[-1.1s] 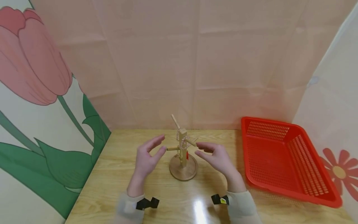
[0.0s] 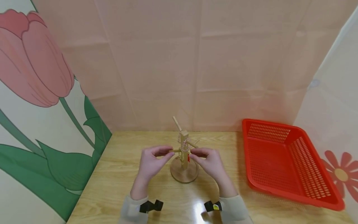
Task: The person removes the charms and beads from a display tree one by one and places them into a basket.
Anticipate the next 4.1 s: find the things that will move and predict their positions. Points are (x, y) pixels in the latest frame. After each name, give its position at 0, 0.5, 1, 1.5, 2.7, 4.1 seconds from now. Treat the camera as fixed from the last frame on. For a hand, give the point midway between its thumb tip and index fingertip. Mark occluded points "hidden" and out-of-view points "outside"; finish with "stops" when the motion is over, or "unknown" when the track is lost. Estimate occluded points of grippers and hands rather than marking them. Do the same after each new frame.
red charm with gold key ring: (189, 156) (189, 157) (189, 157) (189, 157) (189, 156) (194, 149)
right hand: (196, 154) (195, 155) (195, 155) (195, 155) (196, 154) (203, 149)

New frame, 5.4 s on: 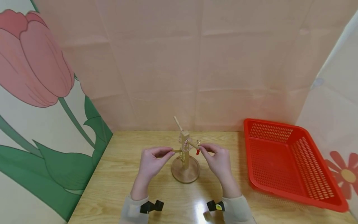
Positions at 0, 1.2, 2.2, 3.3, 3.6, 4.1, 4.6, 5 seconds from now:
red charm with gold key ring: (198, 148) (200, 147) (206, 144) (251, 151) (263, 153) (271, 175) stops
right hand: (207, 147) (208, 146) (214, 143) (262, 151) (275, 155) (288, 161) (286, 159) (282, 157)

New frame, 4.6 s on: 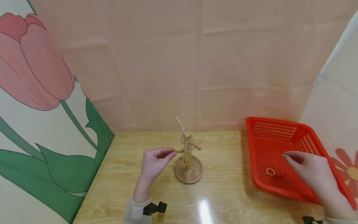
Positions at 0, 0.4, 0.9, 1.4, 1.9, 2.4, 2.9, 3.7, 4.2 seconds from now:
right hand: (291, 158) (286, 155) (278, 150) (266, 148) (247, 148) (225, 143) (206, 142) (204, 143) (200, 143)

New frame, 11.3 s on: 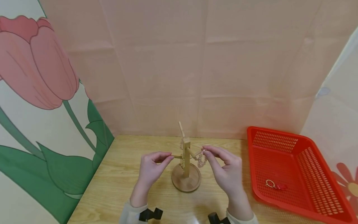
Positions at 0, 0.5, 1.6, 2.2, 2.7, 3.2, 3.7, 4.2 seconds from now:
pale pink bead bracelet: (201, 159) (203, 154) (206, 152) (208, 152) (226, 158) (254, 157) (268, 164) (276, 173)
right hand: (211, 151) (214, 149) (216, 147) (218, 147) (236, 154) (263, 154) (275, 161) (282, 171)

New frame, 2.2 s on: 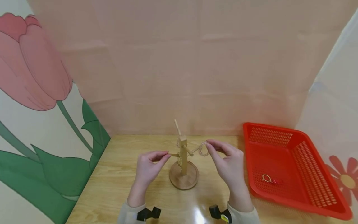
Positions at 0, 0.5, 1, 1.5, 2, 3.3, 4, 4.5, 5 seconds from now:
pale pink bead bracelet: (204, 149) (220, 153) (247, 151) (263, 159) (270, 167) (272, 167) (268, 169) stops
right hand: (214, 144) (232, 150) (259, 149) (271, 156) (277, 165) (280, 162) (280, 160) stops

